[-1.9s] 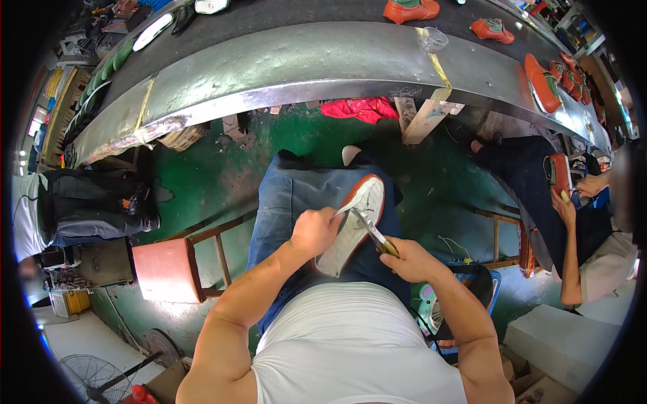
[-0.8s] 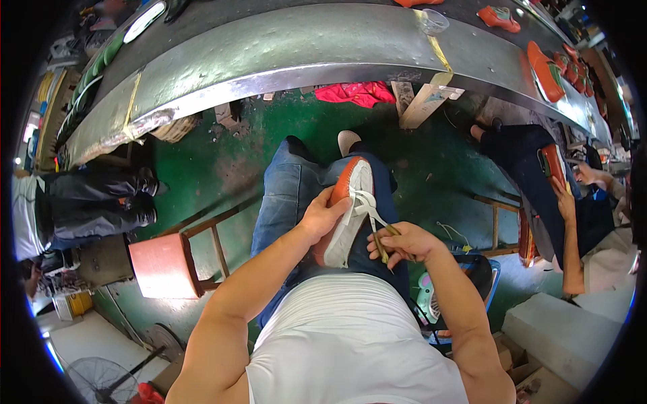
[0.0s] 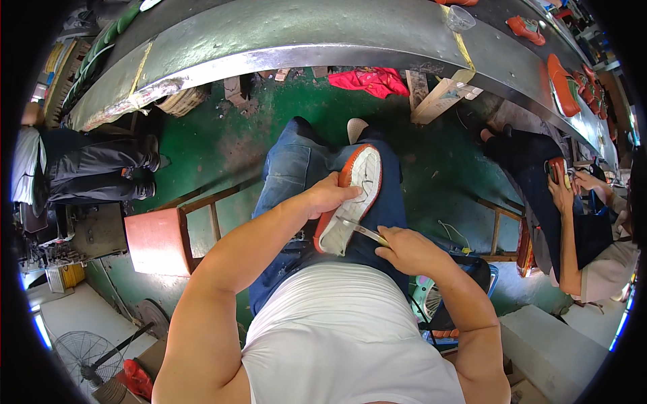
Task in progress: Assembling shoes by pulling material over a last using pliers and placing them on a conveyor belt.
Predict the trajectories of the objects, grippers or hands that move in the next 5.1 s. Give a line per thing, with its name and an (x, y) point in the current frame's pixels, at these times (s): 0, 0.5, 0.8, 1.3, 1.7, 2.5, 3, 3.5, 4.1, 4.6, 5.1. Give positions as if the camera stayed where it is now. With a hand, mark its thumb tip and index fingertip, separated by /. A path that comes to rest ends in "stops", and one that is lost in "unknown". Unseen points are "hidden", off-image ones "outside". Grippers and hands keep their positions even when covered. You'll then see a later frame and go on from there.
metal lasting pliers: (368, 233) (376, 239) (370, 226) (377, 249) (368, 196) (368, 196) (368, 196) (368, 196) (368, 196) (368, 196) hidden
red shoe on green last: (349, 200) (359, 202) (360, 198) (330, 193) outside outside outside outside outside outside outside
left hand: (363, 188)/(352, 183) (351, 225)/(340, 194) (350, 224)/(332, 185) (307, 222)/(311, 182) outside (375, 0)/outside (403, 42)/outside (341, 60)/(328, 6) outside/(364, 11) outside outside
right hand: (378, 247)/(381, 235) (389, 252)/(395, 253) (378, 235)/(382, 234) (390, 259)/(397, 251) (479, 95)/(480, 90) outside outside (325, 47)/outside (340, 47)/(386, 7) (445, 19)/(433, 10) outside

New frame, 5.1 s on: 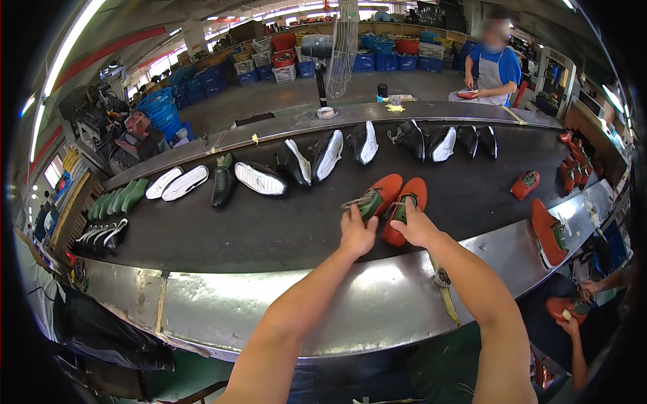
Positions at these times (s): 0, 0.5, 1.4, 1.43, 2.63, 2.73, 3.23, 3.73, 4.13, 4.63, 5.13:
red shoe on green last: (375, 202) (402, 201) stops
red shoe on green last: (405, 210) (456, 303) stops
black shoe with white insole: (365, 142) (365, 142) (319, 199) (307, 217) outside outside outside outside outside outside outside
left hand: (372, 217)/(348, 204) (345, 166)/(332, 166) (280, 205)/(281, 212) (263, 235)/(266, 235) outside/(311, 375) outside/(328, 390) outside/(342, 398) outside/(355, 391) outside/(360, 402) outside outside
right hand: (397, 223)/(409, 203) (454, 229)/(458, 222) (457, 225)/(460, 218) (460, 224)/(462, 217) outside outside outside outside outside outside outside

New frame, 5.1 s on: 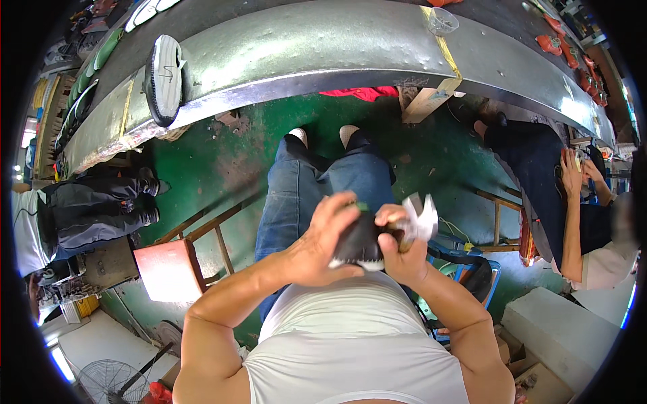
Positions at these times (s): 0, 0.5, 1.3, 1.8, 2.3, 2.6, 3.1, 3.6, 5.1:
metal lasting pliers: (414, 224) (385, 177) (367, 228) (370, 209) (385, 211) (404, 181) (394, 197) (384, 214) (409, 226)
black shoe with white insole: (359, 240) (343, 206) (354, 210) (353, 204) (359, 208) (370, 201) (359, 200) (325, 213) (338, 218)
left hand: (355, 266)/(355, 211) (324, 195)/(323, 188) (330, 212)/(329, 197) (333, 209)/(329, 189) (348, 219)/(355, 193) (359, 220)/(370, 193) (355, 212)/(342, 186) (312, 241)/(301, 201) (354, 198)/(346, 168)
right hand: (376, 241)/(388, 215) (365, 205)/(375, 190) (385, 246)/(385, 234) (382, 230)/(384, 208) (393, 229)/(396, 229) (400, 204)/(400, 203) (392, 210)/(396, 210) (399, 232)/(395, 210) (407, 248)/(404, 244)

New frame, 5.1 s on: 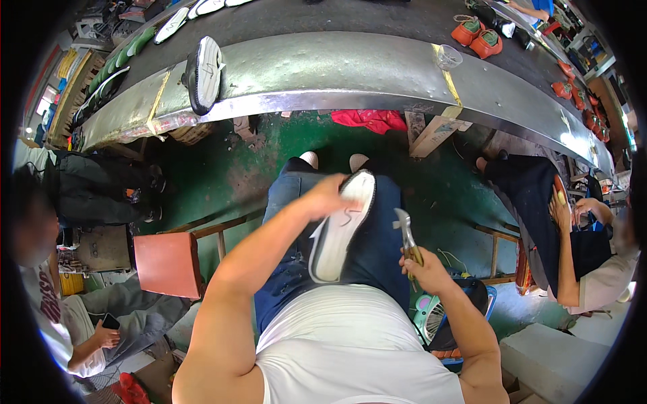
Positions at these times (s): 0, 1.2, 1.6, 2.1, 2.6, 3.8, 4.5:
metal lasting pliers: (408, 240) (364, 228) (366, 233) (371, 199) (361, 262) (380, 233) (385, 226)
black shoe with white insole: (342, 226) (347, 224) (350, 224) (353, 226) (354, 227) (315, 77) (350, 12)
left hand: (358, 207)/(353, 182) (340, 212)/(340, 199) (344, 218)/(345, 194) (350, 222)/(338, 198) (357, 224)/(348, 206) (290, 91)/(289, 77) (263, 17)/(262, 3)
right hand: (405, 261)/(402, 257) (371, 245)/(376, 241) (366, 248)/(361, 250) (375, 215)/(379, 224) (375, 276)/(379, 264) (385, 241)/(379, 251) (392, 232)/(381, 245)

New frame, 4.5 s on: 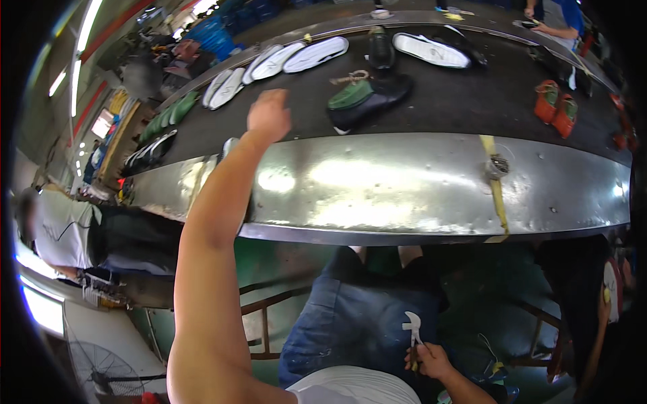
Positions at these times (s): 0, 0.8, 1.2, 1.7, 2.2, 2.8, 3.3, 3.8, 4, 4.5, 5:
metal lasting pliers: (414, 338) (410, 345) (374, 360) (375, 338) (384, 381) (373, 356) (372, 324) (410, 327) (424, 333) (385, 355) (392, 329)
black shoe with white insole: (228, 147) (327, 341) (340, 356) (339, 354) (340, 357) (340, 394) (351, 368) (374, 340) (377, 343) (381, 339) (375, 336)
left hand: (288, 114)/(285, 94) (327, 328)/(319, 282) (340, 333)/(342, 308) (337, 325)/(342, 305) (344, 343)/(343, 313) outside/(331, 375) (352, 380)/(341, 346) (359, 332)/(368, 322) (359, 353)/(377, 322) (358, 332)/(369, 320) (365, 332)/(366, 312)
right hand: (419, 346)/(407, 354) (406, 360)/(404, 356) (372, 382)/(371, 372) (374, 352)/(380, 346) (390, 383)/(390, 371) (357, 375)/(360, 360) (362, 347)/(368, 335) (390, 344)/(401, 334) (411, 356)/(418, 346) (397, 369)/(403, 363) (400, 346)/(406, 339)

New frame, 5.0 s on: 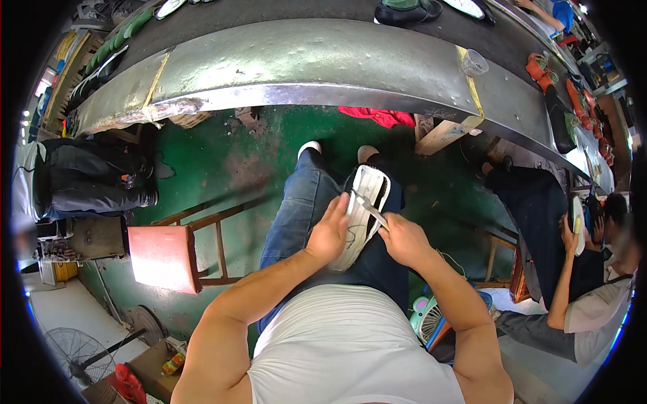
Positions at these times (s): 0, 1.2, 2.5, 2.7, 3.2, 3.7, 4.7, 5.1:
metal lasting pliers: (373, 212) (419, 232) (375, 232) (372, 234) (386, 237) (386, 211) (383, 261) (373, 275)
black shoe with white insole: (359, 217) (363, 199) (359, 222) (361, 221) (360, 225) (365, 227) stops
left hand: (345, 215)/(343, 195) (340, 214)/(330, 166) (358, 204)/(351, 195) (366, 208)/(353, 193) (371, 211)/(358, 196) (375, 214)/(358, 195) (365, 240)/(352, 203) (362, 236)/(346, 200)
right hand: (384, 231)/(389, 223) (412, 244)/(407, 243) (375, 249)/(380, 245) (368, 254)/(371, 249) (394, 252)/(380, 251) (396, 225)/(399, 231) (394, 280)/(394, 273) (393, 283)/(393, 275)

